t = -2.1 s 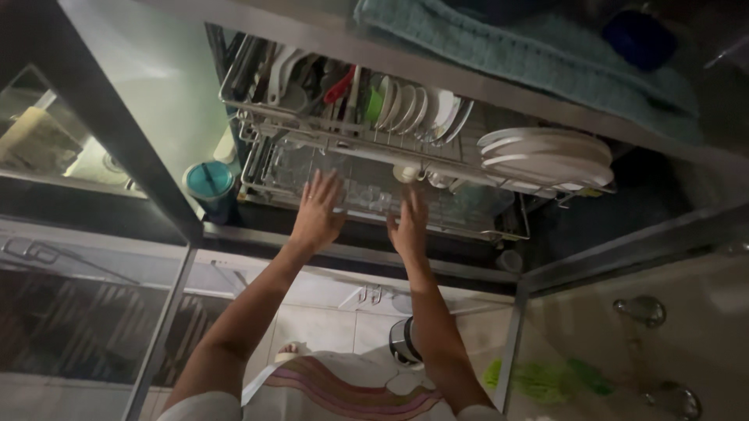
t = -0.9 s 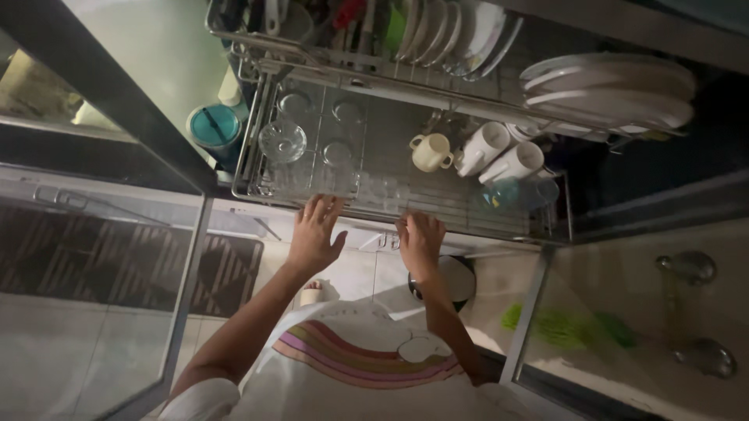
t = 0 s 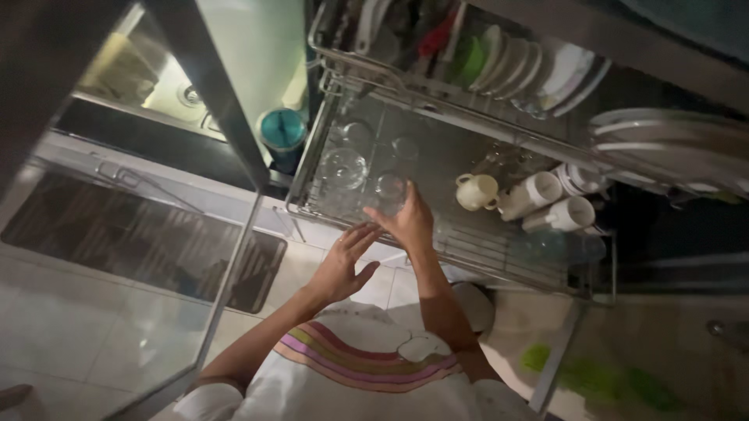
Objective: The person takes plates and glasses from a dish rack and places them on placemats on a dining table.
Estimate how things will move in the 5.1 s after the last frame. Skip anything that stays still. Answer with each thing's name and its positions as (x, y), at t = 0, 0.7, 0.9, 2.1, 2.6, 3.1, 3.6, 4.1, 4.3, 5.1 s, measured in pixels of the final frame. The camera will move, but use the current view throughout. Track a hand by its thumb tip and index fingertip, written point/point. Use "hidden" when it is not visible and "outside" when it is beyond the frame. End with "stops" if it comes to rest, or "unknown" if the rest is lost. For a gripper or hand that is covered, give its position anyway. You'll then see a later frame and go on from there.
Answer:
tall clear drinking glass: (387, 196) (408, 245) (397, 307) outside outside outside hidden hidden hidden hidden
left hand: (376, 264)/(378, 230) (339, 270)/(346, 249) (328, 290)/(347, 276) outside outside outside outside unknown
right hand: (366, 209)/(402, 179) (446, 220)/(451, 201) (451, 251)/(427, 234) outside outside outside outside unknown

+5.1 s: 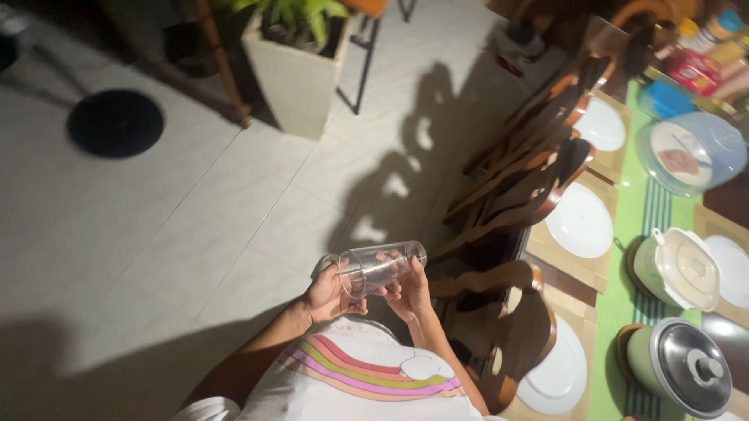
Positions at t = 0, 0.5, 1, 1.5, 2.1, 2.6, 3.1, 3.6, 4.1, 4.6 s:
tall clear drinking glass: (380, 268) (478, 153) (603, 122) (654, 116) (627, 108) (619, 107) (628, 92) (628, 92) hidden hidden
left hand: (344, 257)/(379, 276) (452, 134)/(469, 160) (570, 103)/(578, 125) (623, 84)/(616, 90) (591, 109)/(623, 119) (584, 116)/(612, 123) (621, 92)/(640, 91) (640, 103)/(637, 115) (503, 203)/(496, 199) (462, 328)/(453, 324)
right hand: (414, 256)/(385, 255) (511, 157)/(488, 151) (635, 137)/(613, 137) (671, 122)/(658, 135) (631, 89)/(652, 103) (625, 84)/(645, 97) (629, 89)/(656, 109) (613, 141)/(621, 164) (404, 194)/(398, 213) (355, 305)/(351, 324)

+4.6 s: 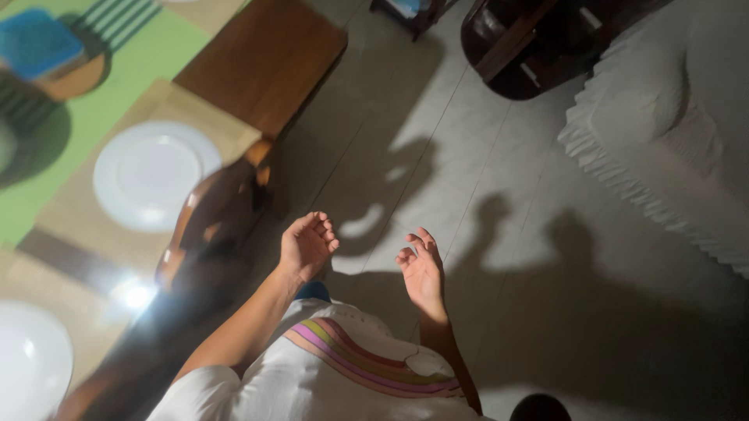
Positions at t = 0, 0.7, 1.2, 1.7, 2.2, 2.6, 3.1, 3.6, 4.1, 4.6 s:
left hand: (312, 215)/(321, 221) (348, 14)/(358, 18) outside outside outside outside outside outside outside outside
right hand: (421, 245)/(420, 230) (454, 65)/(453, 58) outside outside outside outside outside outside outside outside

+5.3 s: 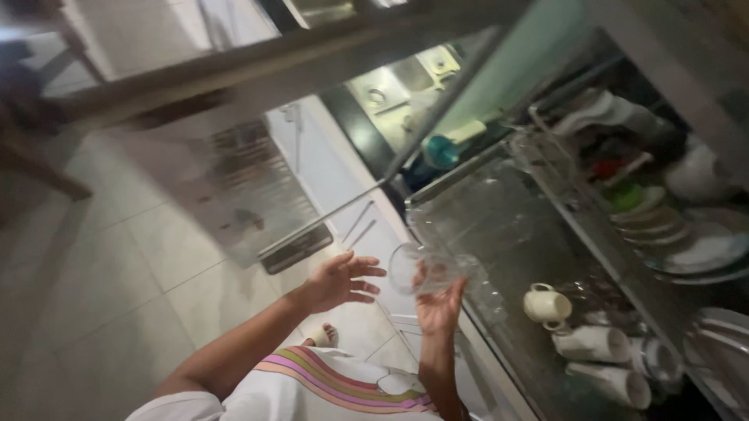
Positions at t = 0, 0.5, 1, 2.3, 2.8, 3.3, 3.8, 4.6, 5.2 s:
footed ribbed sundae glass: (433, 270) (175, 341) outside outside outside outside outside outside outside
left hand: (349, 250)/(373, 261) (82, 361)/(145, 339) outside outside outside outside outside outside outside
right hand: (463, 279)/(443, 261) (222, 323)/(211, 300) outside outside outside outside outside outside outside

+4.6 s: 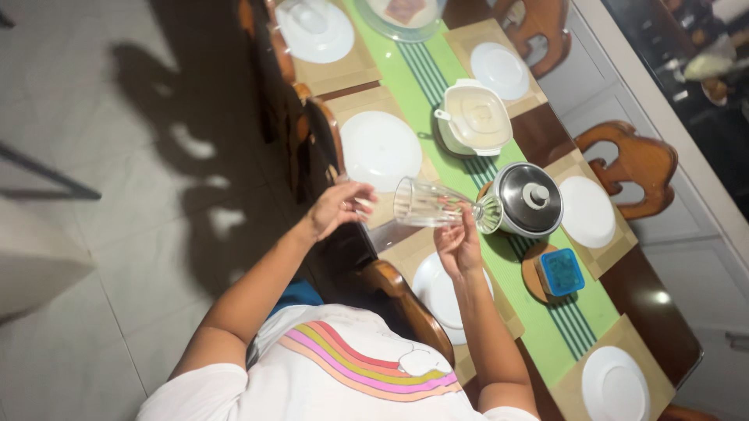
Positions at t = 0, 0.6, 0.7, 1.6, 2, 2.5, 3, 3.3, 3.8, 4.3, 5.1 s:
footed ribbed sundae glass: (442, 207) (406, 147) (403, 149) (387, 143) (387, 139) (387, 139) hidden hidden hidden hidden hidden
left hand: (355, 188)/(371, 194) (364, 98)/(370, 96) (362, 94)/(368, 91) (364, 100)/(370, 103) (401, 128)/(405, 138) (443, 336)/(439, 348) outside outside outside outside outside
right hand: (468, 210)/(459, 204) (406, 137)/(426, 132) (398, 140)/(415, 139) (378, 125)/(401, 122) (426, 171)/(452, 173) outside outside outside outside outside outside

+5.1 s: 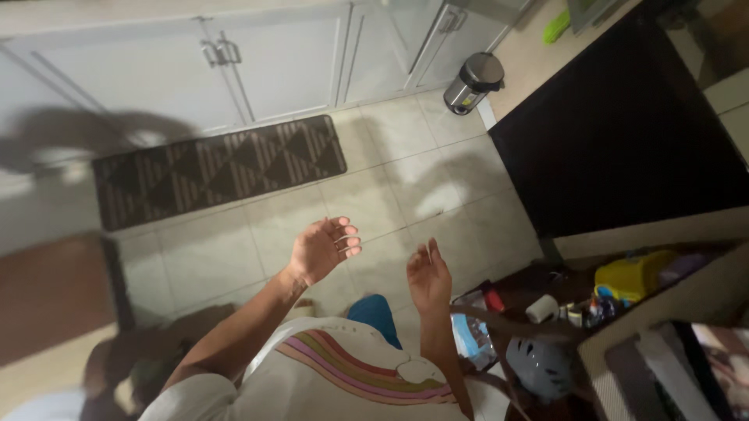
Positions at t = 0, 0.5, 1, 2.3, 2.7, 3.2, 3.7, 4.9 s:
tall clear drinking glass: hidden hidden hidden outside outside outside (470, 41) (266, 116)
left hand: (323, 217)/(343, 222) (455, 100)/(469, 107) (478, 22)/(492, 26) outside outside outside (494, 66)/(483, 47) (287, 172)/(272, 148)
right hand: (436, 252)/(432, 241) (528, 139)/(526, 131) (542, 37)/(539, 30) outside outside outside (475, 8)/(453, 34) (250, 87)/(243, 114)

